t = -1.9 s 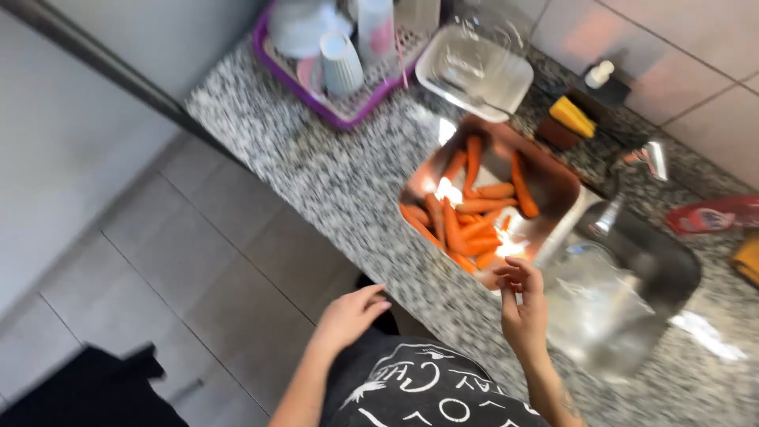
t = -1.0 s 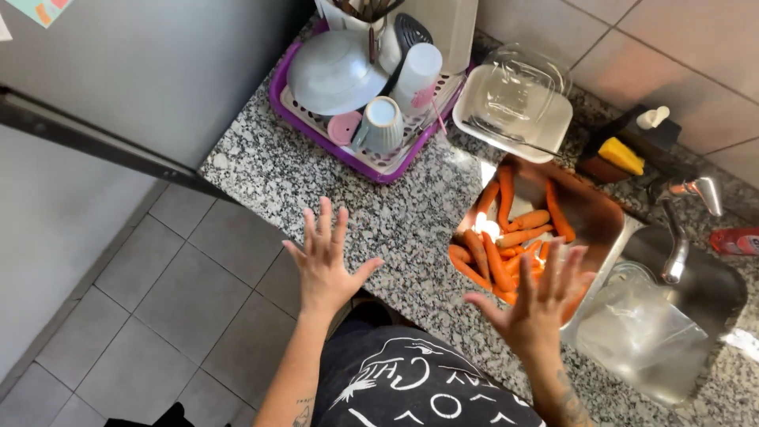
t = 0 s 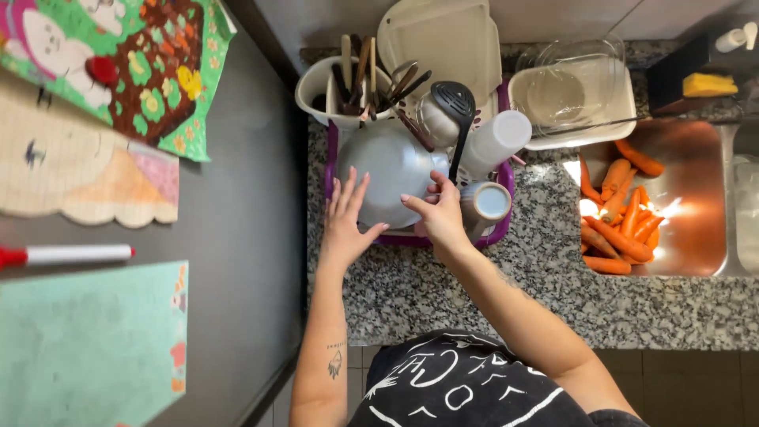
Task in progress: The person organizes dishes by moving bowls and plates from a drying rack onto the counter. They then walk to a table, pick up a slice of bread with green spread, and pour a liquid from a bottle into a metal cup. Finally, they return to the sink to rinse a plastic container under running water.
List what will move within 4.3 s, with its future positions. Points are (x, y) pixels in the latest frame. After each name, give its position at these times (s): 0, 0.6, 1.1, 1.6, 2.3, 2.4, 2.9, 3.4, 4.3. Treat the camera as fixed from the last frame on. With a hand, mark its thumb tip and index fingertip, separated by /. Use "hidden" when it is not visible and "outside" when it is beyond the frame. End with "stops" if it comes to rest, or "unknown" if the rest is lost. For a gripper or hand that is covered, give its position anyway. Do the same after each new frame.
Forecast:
clear glass plate: (384, 173) (376, 196) (384, 322) (370, 309) (372, 321) (372, 321) hidden hidden hidden
clear glass plate: hidden hidden (391, 187) (391, 187) (379, 193) (365, 210) (377, 312) (374, 305) (378, 306)
white plate: hidden hidden hidden hidden hidden (388, 184) (388, 184) (388, 184) (383, 212)
left hand: (387, 225)/(367, 175) (339, 254)/(311, 206) (337, 323)/(335, 308) (327, 309)/(326, 299) (349, 264)/(332, 223) (329, 282)/(306, 250) (341, 340)/(327, 323) (338, 337)/(318, 315) (336, 319)/(316, 304)
right hand: (398, 198)/(432, 174) (374, 230)/(374, 210) (420, 340)/(408, 343) (415, 319)/(393, 324) (370, 203)/(377, 192) (367, 250)/(370, 230) (414, 351)/(405, 348) (421, 341)/(399, 334) (477, 228)/(446, 220)

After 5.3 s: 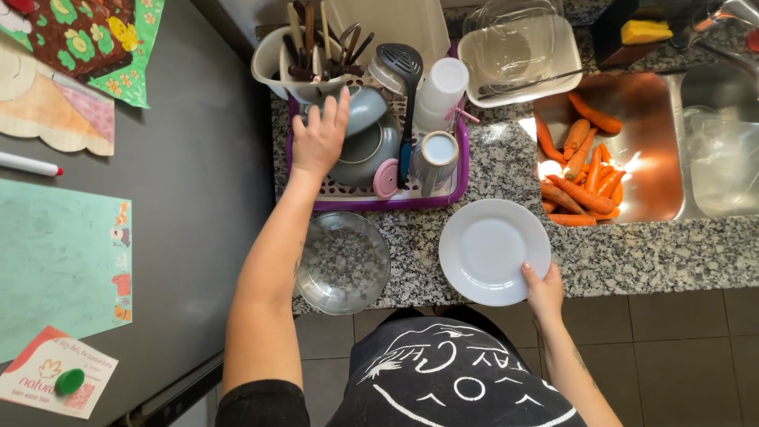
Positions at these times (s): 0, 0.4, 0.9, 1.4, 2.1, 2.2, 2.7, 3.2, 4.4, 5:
white plate: (495, 251) (485, 250) (494, 235) stops
gray-blue shallow bowl: (353, 110) (289, 143) (435, 260) (468, 277) (464, 281) (455, 278) (419, 271) (367, 272) (332, 266) (332, 266)
gray-blue shallow bowl: (363, 149) (363, 149) (363, 149) (349, 130) (320, 105) (304, 131) (315, 271) (304, 267) hidden hidden
clear glass plate: hidden hidden hidden hidden (360, 144) (360, 144) (360, 144) (360, 144) (359, 137) (331, 184)
left hand: (335, 116)/(347, 89) (257, 172)/(249, 137) (354, 208)/(337, 185) (351, 166)/(373, 150) (291, 116)/(292, 83) (268, 141)/(261, 104) (273, 270)/(273, 268) (286, 275)/(280, 262) (328, 146)/(323, 154) (342, 230)/(344, 221)
right hand: (527, 263)/(539, 260) (515, 250)/(546, 255) (472, 279)/(476, 243) (501, 305)/(506, 272) (498, 310)/(502, 275) (491, 304)/(493, 270) (461, 269)/(457, 243) (407, 264)/(403, 236) (357, 201)/(368, 167) (363, 188)/(367, 162)

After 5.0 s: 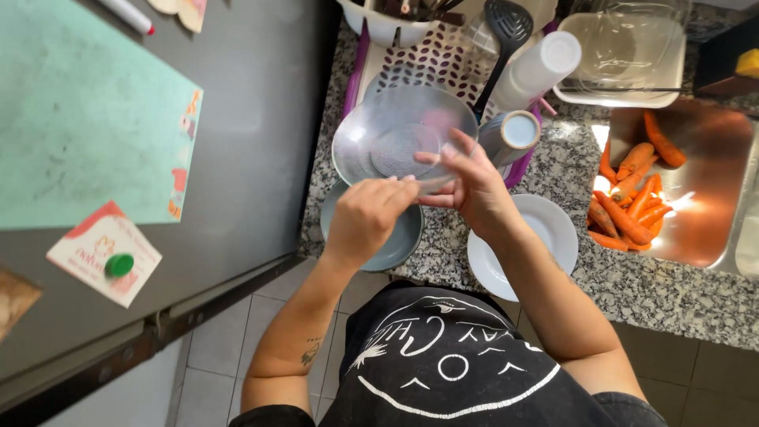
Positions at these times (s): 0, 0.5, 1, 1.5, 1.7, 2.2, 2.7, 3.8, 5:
gray-blue shallow bowl: (379, 231) (379, 231) (374, 228) (373, 229) (373, 229) (375, 227) (364, 232) (352, 215) (371, 210)
clear glass plate: (403, 140) (496, 212) (460, 228) (444, 230) (443, 229) (475, 246) (448, 238) hidden hidden
left hand: (413, 193)/(419, 184) (332, 227)/(317, 216) (325, 219)/(319, 209) (326, 220)/(321, 210) (326, 219)/(321, 209) (352, 209)/(338, 203) (337, 218)/(320, 210) (317, 218)/(299, 219) (341, 201)/(321, 193)
right hand: (448, 154)/(452, 128) (547, 237)/(548, 180) (494, 245)/(494, 193) (459, 249)/(469, 194) (457, 249)/(468, 195) (511, 260)/(511, 214) (480, 256)/(482, 220) (603, 381)/(555, 393) (430, 217)/(434, 203)

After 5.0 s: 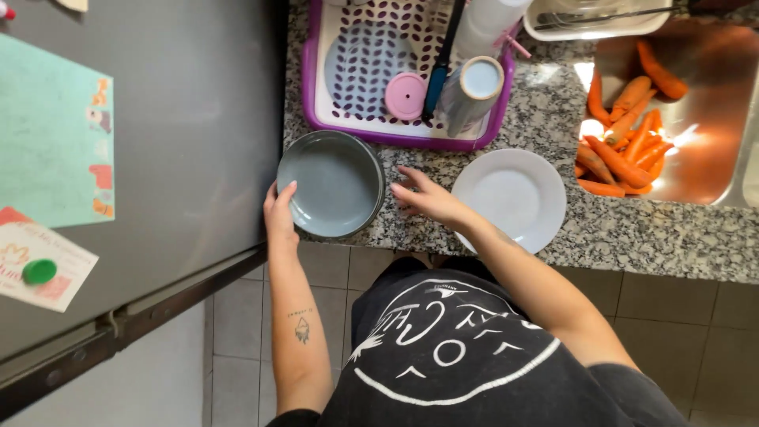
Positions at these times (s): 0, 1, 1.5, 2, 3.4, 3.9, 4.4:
white plate: (509, 200) (509, 200) (466, 173) (347, 154) (393, 123) stops
gray-blue shallow bowl: (330, 184) (528, 219) (504, 219) (335, 207) (323, 205) stops
ribbed light-blue mug: (474, 90) (474, 90) (474, 90) (474, 90) (455, 84) (456, 87) (449, 90)
white foam tray: (596, 17) (596, 17) (596, 17) (596, 17) (596, 17) outside (616, 99)
clear plastic container: outside outside outside outside outside outside (617, 76)
small beige cup: outside outside outside outside outside outside (583, 109)
thin black straw: (605, 18) (605, 18) (605, 18) (605, 18) (605, 18) (603, 14) (654, 108)
left hand: (300, 178)/(283, 173) (489, 216)/(470, 186) (471, 237)/(433, 209) (293, 234)/(292, 230) (489, 100)/(480, 34) (488, 107)/(459, 39) (578, 152)/(566, 95)
right hand: (387, 184)/(398, 169) (577, 215)/(580, 213) (533, 208)/(547, 192) (362, 195)/(383, 163) (560, 125)/(560, 115) (580, 26)/(583, 39) (639, 134)/(648, 122)

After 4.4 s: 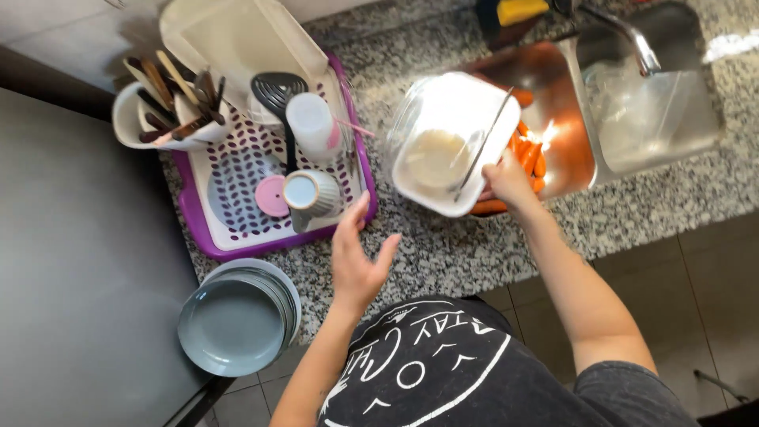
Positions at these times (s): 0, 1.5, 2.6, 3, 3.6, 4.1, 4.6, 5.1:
white foam tray: (455, 144) (415, 207) stops
clear plastic container: (441, 130) (155, 305) (208, 275) (181, 294) (167, 312) (177, 281) (177, 315) (178, 318)
small beige cup: (435, 159) (438, 195) (252, 156) stops
black-handled spoon: hidden (415, 250) (415, 250) (394, 212) hidden hidden hidden hidden
thin black straw: (484, 144) (435, 193) (435, 193) (435, 193) (435, 193) (447, 200) (365, 149) (348, 168)
left hand: (399, 235)/(365, 198) (159, 371)/(132, 352) (215, 346)/(175, 339) (186, 359)/(146, 352) (185, 363)/(156, 355) (186, 341)/(154, 328) (189, 374)/(157, 363) (199, 379)/(165, 372)
right hand: (482, 168)/(488, 153) (449, 215)/(444, 217) (437, 220)/(439, 219) (410, 210)/(420, 211) (137, 105)/(145, 68) (442, 195)/(457, 199) (358, 164)/(362, 169) (441, 184)/(475, 173)

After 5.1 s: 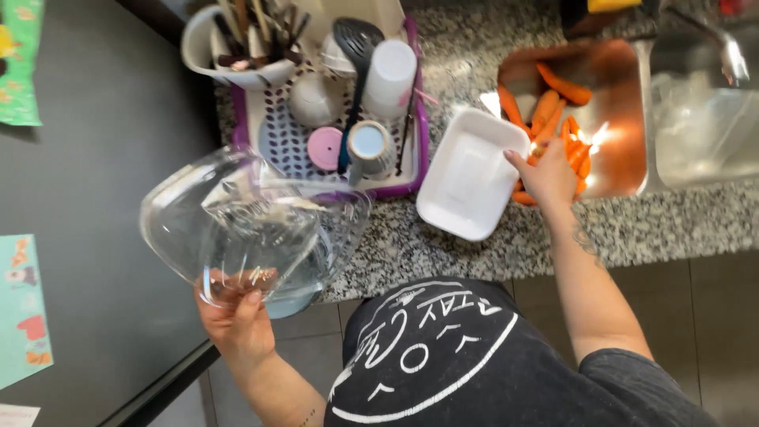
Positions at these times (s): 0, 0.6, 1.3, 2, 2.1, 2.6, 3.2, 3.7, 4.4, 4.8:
white foam tray: (472, 173) (710, 67) (518, 188) (357, 271) (296, 281) (226, 276) (241, 269) hidden hidden hidden
clear plastic container: (251, 225) (292, 227) (528, 213) (348, 314) (298, 309) (219, 290) (232, 287) hidden hidden hidden
left hand: (256, 293)/(227, 279) (279, 303)/(256, 285) (481, 277)/(500, 251) (286, 382)/(258, 297) (250, 368)/(212, 315) (174, 337)/(156, 321) (231, 352)/(253, 338) (541, 280)/(535, 293) outside outside
right hand: (509, 152)/(543, 147) (727, 121)/(752, 95) (538, 222)/(538, 215) (415, 278)/(406, 249) (344, 286)/(339, 253) (303, 297)/(294, 253) (363, 282)/(340, 264) (578, 317)/(570, 300) outside outside

